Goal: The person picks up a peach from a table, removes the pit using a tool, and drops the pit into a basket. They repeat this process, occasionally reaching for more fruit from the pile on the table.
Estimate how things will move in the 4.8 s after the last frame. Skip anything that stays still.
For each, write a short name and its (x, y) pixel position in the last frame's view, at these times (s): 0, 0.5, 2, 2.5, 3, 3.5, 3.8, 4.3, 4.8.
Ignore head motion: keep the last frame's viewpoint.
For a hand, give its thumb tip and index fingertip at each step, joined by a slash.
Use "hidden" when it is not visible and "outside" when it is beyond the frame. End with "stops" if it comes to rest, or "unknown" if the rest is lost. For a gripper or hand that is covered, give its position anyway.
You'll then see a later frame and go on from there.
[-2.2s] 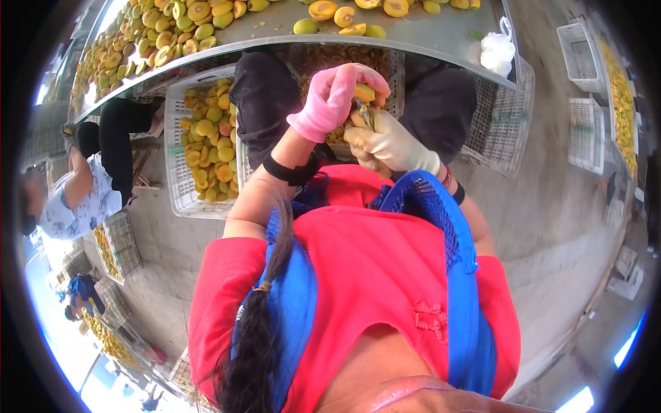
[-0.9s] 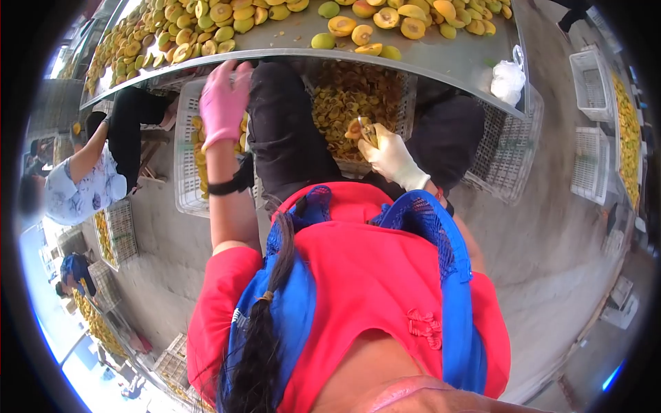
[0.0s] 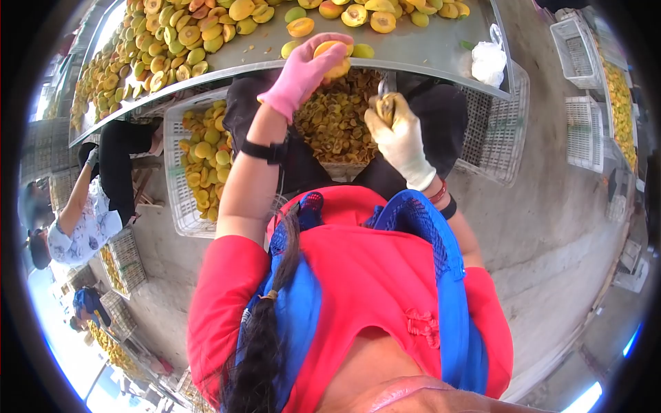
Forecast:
pitting knife: (385, 101) (394, 95) (360, 142) (349, 155) (323, 156) (338, 147) (345, 136) (364, 128) (370, 119)
orange-yellow peach half: (333, 60) (362, 102) (352, 116) (352, 127) (316, 125) hidden hidden hidden hidden
yellow peach half: (341, 54) (341, 54) (341, 54) (341, 54) (341, 54) (341, 54) (341, 54) (340, 39) (348, 99)
left hand: (342, 47)/(349, 45) (356, 87)/(369, 85) (329, 93)/(368, 104) (336, 110)/(364, 119) (288, 93)/(332, 106) (174, 109)/(167, 109) (322, 44)/(315, 31) (349, 44)/(332, 29) (330, 59)/(371, 74)
right hand: (367, 114)/(376, 110) (366, 108)/(377, 90) (341, 159)/(346, 166) (332, 172)/(339, 171) (318, 180)/(324, 178) (336, 162)/(338, 158) (341, 152)/(347, 151) (353, 139)/(356, 140) (352, 126)/(357, 130)

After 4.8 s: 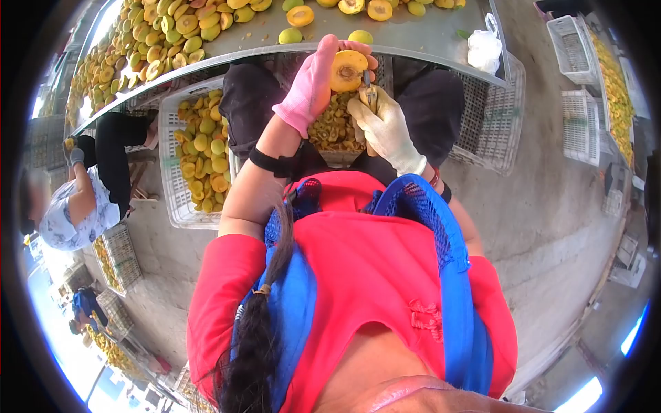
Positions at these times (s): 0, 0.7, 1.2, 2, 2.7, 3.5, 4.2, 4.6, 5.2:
pitting knife: (368, 96) (360, 105) (358, 121) (337, 122) (353, 109) (360, 97) (348, 108) (344, 113) (337, 123)
yellow peach half: (347, 70) (357, 82) (357, 99) hidden hidden hidden hidden hidden hidden
green-skinned peach half: (290, 36) (290, 36) (290, 36) (290, 36) (314, 19) (347, 80) (343, 82) (340, 88) (333, 99)
left hand: (330, 34)/(369, 52) (346, 65)/(367, 62) (346, 74)/(374, 81) (229, 63)/(212, 60) (315, 17)/(321, 10) (329, 59)/(364, 60) (315, 55)/(359, 72) (314, 54)/(357, 77) (310, 66)/(352, 91)
right hand: (349, 103)/(355, 107) (344, 118)/(347, 122) (342, 133)/(352, 137) (329, 137)/(339, 142) (342, 122)/(342, 125) (346, 110)/(355, 105) (335, 117)/(340, 109) (335, 120)/(336, 117) (327, 132)/(327, 136)

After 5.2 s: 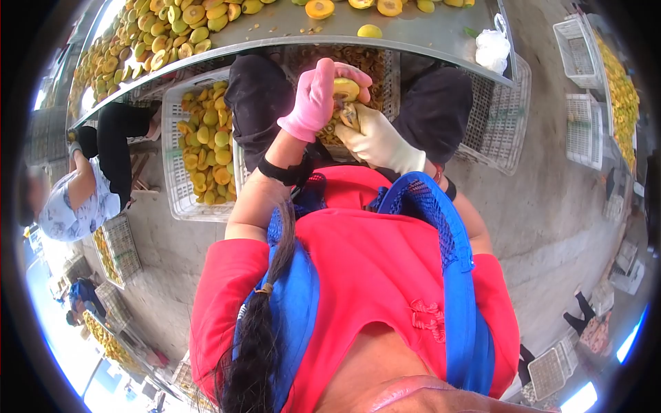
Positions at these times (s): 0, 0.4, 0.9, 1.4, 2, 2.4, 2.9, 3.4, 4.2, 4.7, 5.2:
pitting knife: (348, 115) (346, 118) (333, 125) (349, 107) (367, 95) (368, 79) (373, 88) (372, 86) (374, 91) (377, 91) (376, 98)
green-skinned peach half: (345, 90) (343, 93) (305, 84) hidden hidden hidden hidden hidden hidden hidden hidden
orange-yellow peach half: (319, 8) (319, 8) (319, 8) (319, 8) (335, 9) (343, 43) (360, 63) (357, 59) (354, 61) (358, 60) (362, 74)
left hand: (323, 56)/(364, 83) (328, 60)/(365, 86) (308, 73)/(318, 72) (287, 16)/(266, 2) (338, 20)/outside (341, 30)/(350, 22) (346, 55)/(356, 40) (347, 66)/(351, 38) (354, 76)/(351, 40) (358, 85)/(352, 39) (342, 66)/(369, 47)
right hand: (337, 123)/(337, 127) (332, 133)/(343, 140) (326, 145)/(337, 149) (340, 118)/(347, 120) (358, 107)/(360, 106) (350, 94)/(356, 93) (354, 95)/(359, 97) (353, 95)/(352, 95) (354, 100)/(357, 103) (354, 95)/(355, 99) (366, 111)/(370, 120)

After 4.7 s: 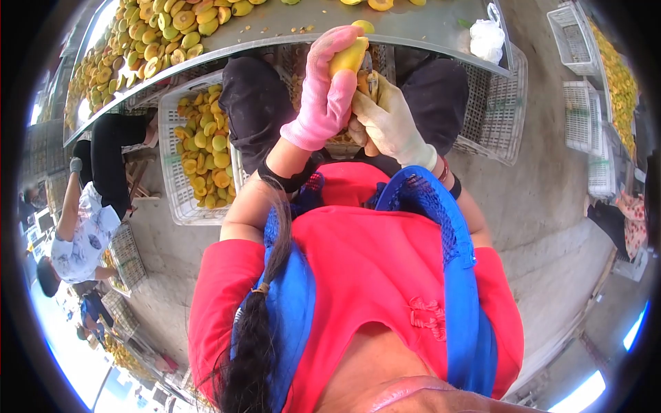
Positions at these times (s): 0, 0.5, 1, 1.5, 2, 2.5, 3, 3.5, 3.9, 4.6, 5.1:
pitting knife: (371, 87) (370, 94) (348, 105) (346, 109) (335, 109) (333, 104) (333, 106) (365, 103) (384, 92) (370, 78) (363, 84)
orange-yellow peach half: (349, 57) (354, 71) (342, 76) (346, 81) (337, 79) (253, 73) hidden hidden hidden hidden hidden
yellow-green peach half: (364, 27) (364, 27) (364, 27) (364, 27) (364, 27) (364, 27) (364, 27) (364, 27) (370, 24) (339, 53) (342, 65)
left hand: (351, 82)/(343, 36) (334, 64)/(361, 43) (303, 40)/(361, 66) (318, 43)/(363, 74) (320, 42)/(353, 69) (212, 60)/(256, 49) (308, 97)/(296, 56) (362, 27)/(345, 19) (381, 24)/(364, 17) (314, 34)/(356, 26) (309, 33)/(360, 44)
right hand: (348, 93)/(349, 97) (360, 109)/(365, 117) (331, 114)/(338, 120) (332, 121)/(340, 124) (327, 127)/(326, 128) (322, 122)/(320, 112) (325, 115)/(332, 107) (359, 108)/(365, 107) (373, 103)/(378, 101) (354, 94)/(363, 90) (348, 96)/(363, 92)

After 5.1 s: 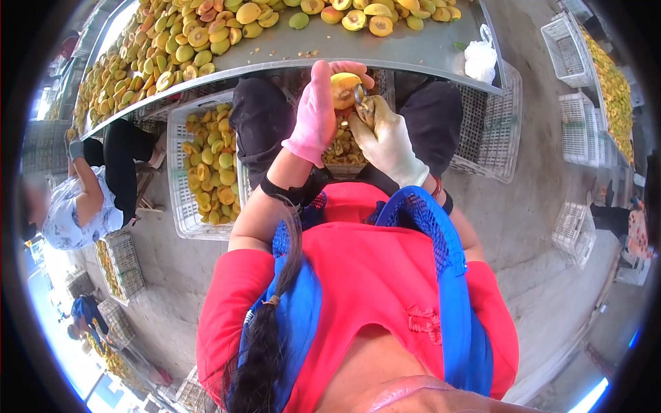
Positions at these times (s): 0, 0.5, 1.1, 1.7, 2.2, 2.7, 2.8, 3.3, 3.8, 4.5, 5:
pitting knife: (364, 106) (361, 114) (362, 120) (358, 138) (353, 130) (386, 60) (388, 36) outside outside (364, 12) (372, 12)
yellow-green peach half: (345, 89) (351, 85) (358, 91) (358, 114) hidden hidden hidden hidden hidden hidden hidden
heap of peach halves: (302, 1) (302, 1) (302, 1) (302, 1) (302, 1) (302, 1) (302, 1) outside outside outside outside
left hand: (316, 59)/(361, 69) (328, 73)/(361, 72) (347, 81)/(364, 79) (347, 81)/(372, 111) (203, 95)/(197, 100) (249, 33)/(232, 20) (266, 10)/outside outside outside outside outside
right hand: (350, 117)/(363, 114) (347, 124)/(353, 116) (348, 129)/(348, 129) (349, 158)/(354, 153) (348, 146)/(354, 147) (371, 70)/(367, 64) (372, 42)/(368, 39) outside/(349, 1) (349, 1)/(349, 1) (354, 15)/(356, 15) (359, 14)/(362, 11)

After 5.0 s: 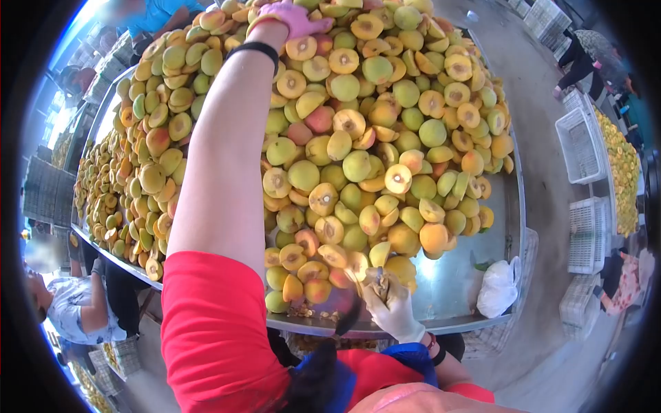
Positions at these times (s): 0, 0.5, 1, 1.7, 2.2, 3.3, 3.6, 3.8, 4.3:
pitting knife: (381, 285) (375, 283) (378, 272) (416, 279) (426, 287) (434, 278) (443, 281) (451, 286) (456, 287)
heap of peach halves: (336, 134) (328, 149) (323, 190) (362, 167) (384, 153) (390, 219) (395, 226) (411, 215) (425, 176)
left hand: (333, 24)/(298, 17) (324, 95)/(319, 86) (325, 158)/(322, 137) (373, 21)/outside (395, 27)/(375, 3) (407, 176)/(412, 155) (419, 222)/(419, 193) (456, 130)/(456, 98) (454, 45)/(428, 40)
right hand: (364, 289)/(369, 281) (363, 290)/(367, 278) (365, 283)/(372, 274) (400, 283)/(403, 269) (408, 289)/(412, 274) (420, 284)/(424, 281) (429, 286)/(430, 274) (435, 290)/(439, 277) (440, 286)/(445, 276)

